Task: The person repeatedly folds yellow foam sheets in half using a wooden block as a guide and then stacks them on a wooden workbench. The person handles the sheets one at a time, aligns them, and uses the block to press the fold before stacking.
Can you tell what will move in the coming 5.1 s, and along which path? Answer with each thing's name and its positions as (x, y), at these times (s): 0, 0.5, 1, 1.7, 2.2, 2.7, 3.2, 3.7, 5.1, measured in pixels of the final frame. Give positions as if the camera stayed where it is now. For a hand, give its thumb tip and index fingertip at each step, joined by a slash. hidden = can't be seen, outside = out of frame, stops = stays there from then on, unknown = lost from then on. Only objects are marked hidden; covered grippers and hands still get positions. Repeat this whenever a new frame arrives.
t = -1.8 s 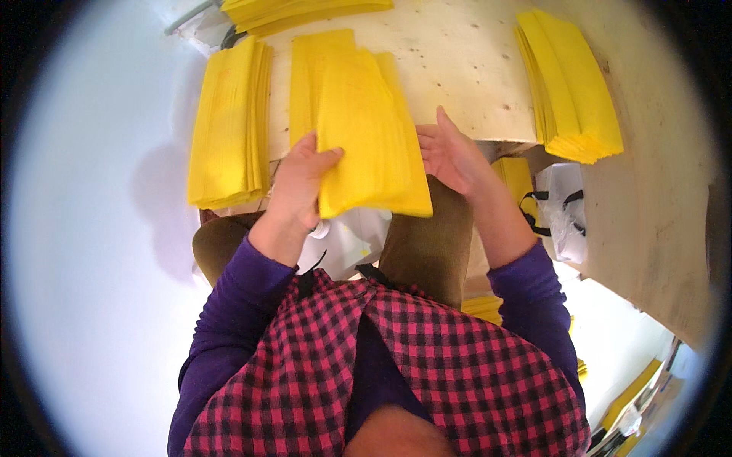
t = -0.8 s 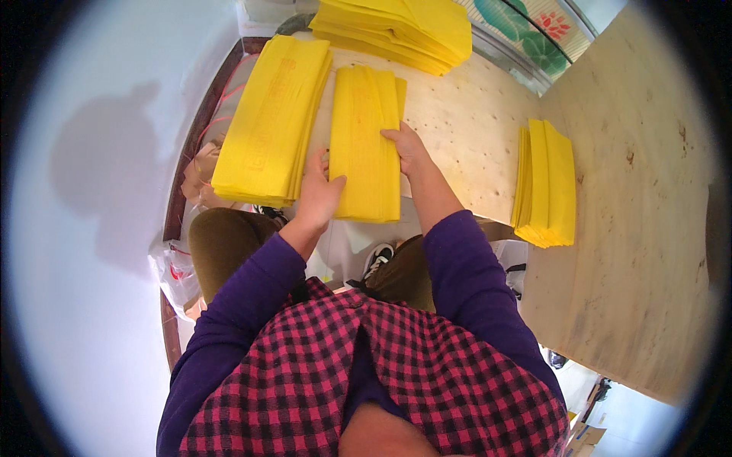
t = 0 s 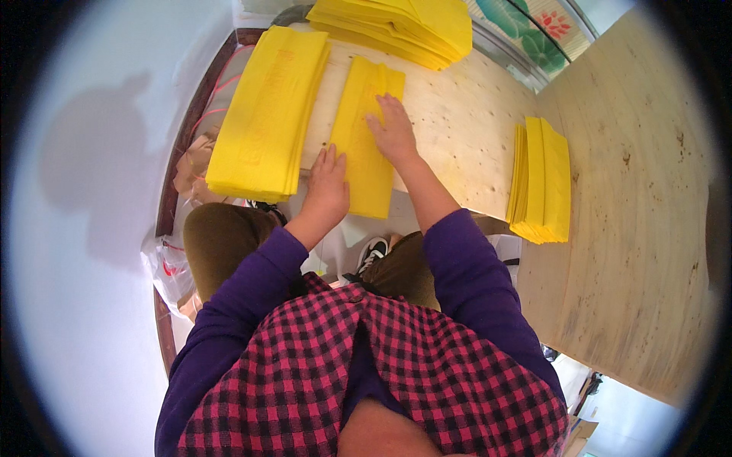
bunch of yellow sheets: (366, 135) (366, 138) (366, 138) (365, 139) (357, 192) (309, 128) (275, 112) (270, 111) (270, 104)
left hand: (341, 183)/(341, 155) (338, 188)/(340, 160) (334, 197)/(332, 175) (335, 191)/(341, 190) (326, 249)/(335, 228) (247, 211)/(251, 183) (229, 172)/(226, 153) (226, 177)/(214, 159) (281, 168)/(268, 131)
right hand: (370, 118)/(383, 96) (373, 101)/(386, 82) (369, 101)/(383, 81) (421, 173)/(421, 168) (405, 167)/(368, 162) (378, 61)/(353, 57) (313, 53)/(308, 54) (322, 50)/(334, 41) (293, 28)/(293, 29)

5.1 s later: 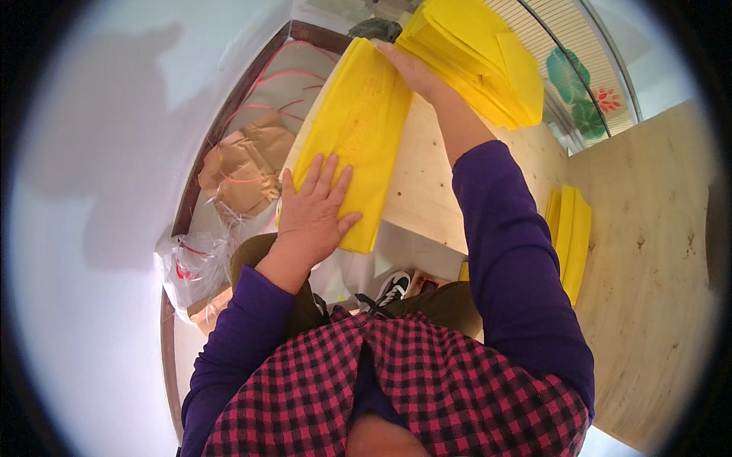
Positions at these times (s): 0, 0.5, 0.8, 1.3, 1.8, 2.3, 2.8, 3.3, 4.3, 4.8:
bunch of yellow sheets: (574, 240) (574, 240) (574, 240) (574, 240) (574, 240) (574, 240) (563, 250) (568, 254) (571, 248) (526, 232)
right hand: (387, 50)/(379, 48) (351, 83)/(352, 55) (346, 86)/(349, 55) (505, 203)/(511, 189) (557, 307)/(553, 303) (573, 291)/(563, 287) (568, 279)/(560, 276) (575, 275)/(567, 271) (572, 279)/(560, 270) (537, 261)/(532, 243)

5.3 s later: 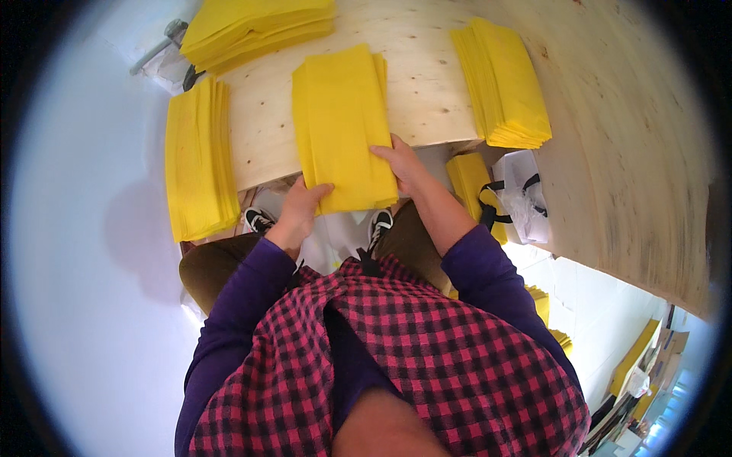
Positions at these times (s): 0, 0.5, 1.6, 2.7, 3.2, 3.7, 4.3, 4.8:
bunch of yellow sheets: (342, 129) (335, 144) (319, 143) (326, 143) (325, 134) (333, 118) stops
left hand: (330, 186)/(329, 173) (319, 174)/(323, 166) (301, 169)/(293, 152) (296, 179)/(284, 163) (305, 168)/(301, 159) (307, 152)/(292, 139) (318, 131)/(308, 112) (325, 130)/(313, 112)
right hand: (370, 146)/(369, 136) (367, 158)/(369, 146) (355, 166)/(366, 154) (358, 168)/(353, 168) (355, 157)/(354, 150) (372, 132)/(379, 117) (369, 142)/(374, 125) (364, 113)/(368, 94)

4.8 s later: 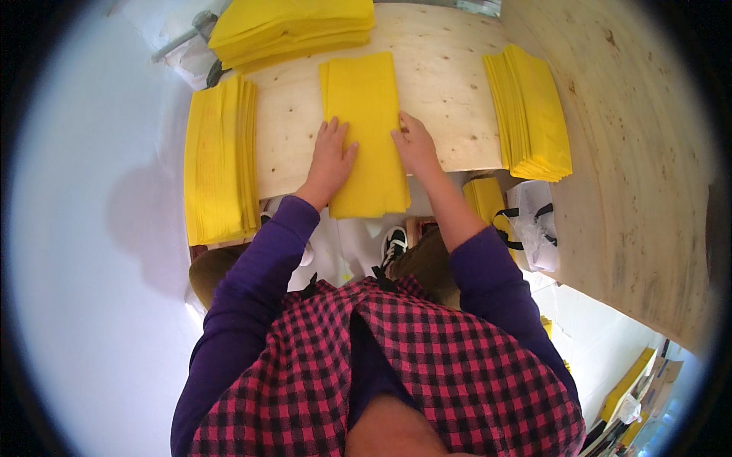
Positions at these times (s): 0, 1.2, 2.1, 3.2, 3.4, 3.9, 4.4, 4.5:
dark red wooden block with handle: hidden hidden hidden (424, 258) (421, 258) (419, 260) (482, 250) (506, 241)
left hand: (354, 146)/(343, 125) (359, 133)/(343, 109) (375, 209)/(371, 172) (311, 211)/(308, 190) (315, 210)/(311, 188) (308, 214)/(302, 191) (302, 221)/(302, 202) (303, 222)/(303, 204)
right hand: (394, 133)/(399, 113) (347, 101)/(353, 73) (397, 79)/(399, 58) (426, 264)/(426, 264) (426, 260)/(424, 263) (425, 261)/(424, 262) (485, 260)/(490, 261) (508, 251)/(513, 250)

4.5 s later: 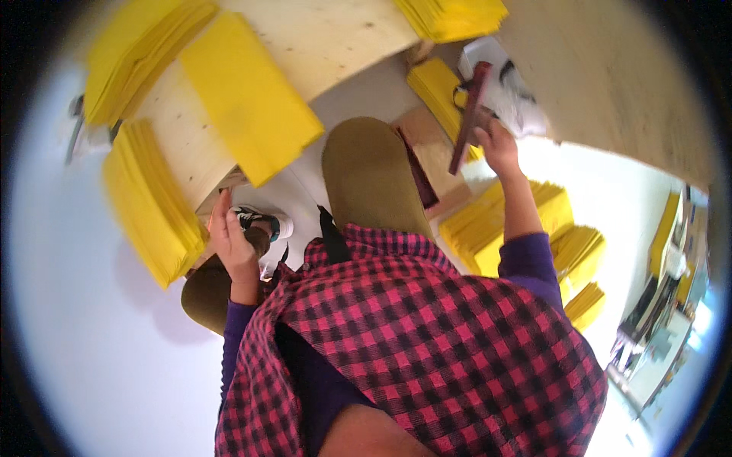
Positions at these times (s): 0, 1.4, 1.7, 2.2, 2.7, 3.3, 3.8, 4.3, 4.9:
dark red wooden block with handle: (470, 118) (243, 87) (251, 86) (255, 89) (283, 49) (319, 55) (320, 54) (327, 51) (334, 54)
yellow sheet with red print: hidden (246, 95) (246, 95) (246, 95) (249, 92) (250, 90) (237, 84) (119, 189) (148, 211)
left hand: (232, 212)/(227, 194) (274, 168)/(281, 179) (277, 168)/(284, 180) (273, 171)/(276, 181) (235, 131)/(229, 127) (230, 97)/(230, 96) (220, 92)/(220, 84) (97, 200)/(96, 182) (131, 224)/(132, 210)
right hand: (478, 127)/(484, 125) (226, 82)/(244, 66) (232, 80)/(249, 66) (236, 83)/(254, 71) (286, 21)/(290, 35) (331, 33)/(331, 46) (333, 32)/(337, 44) (338, 32)/(337, 38) (342, 34)/(342, 42)

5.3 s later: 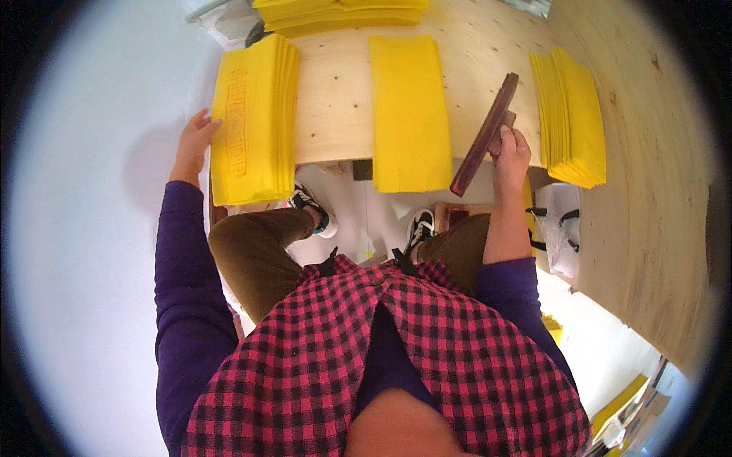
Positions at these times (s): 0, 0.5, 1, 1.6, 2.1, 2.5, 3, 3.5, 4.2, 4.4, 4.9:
dark red wooden block with handle: (486, 134) (499, 135) (457, 112) (412, 105) (411, 111) (412, 109) (487, 114) (496, 124) (502, 125) (500, 128) (495, 128)
yellow sheet with red print: (409, 112) (409, 112) (409, 112) (409, 112) (409, 112) (409, 112) (411, 111) (415, 106) (197, 109) (206, 120) (242, 120)
left hand: (215, 119)/(209, 108) (359, 167)/(360, 171) (388, 181)/(382, 194) (395, 184)/(385, 195) (394, 186)/(382, 201) (386, 156)/(378, 159) (386, 131)/(379, 127) (398, 96)/(400, 89) (177, 114)/(184, 89) (189, 125)/(194, 107) (222, 118)/(222, 103)
right hand: (505, 126)/(500, 133) (520, 128)/(513, 136) (466, 94)/(474, 104) (407, 88)/(422, 88) (403, 96)/(417, 96) (404, 92)/(419, 94) (505, 104)/(500, 115) (513, 119)/(510, 133) (519, 119)/(514, 125) (517, 121)/(513, 130) (512, 120)/(507, 128)

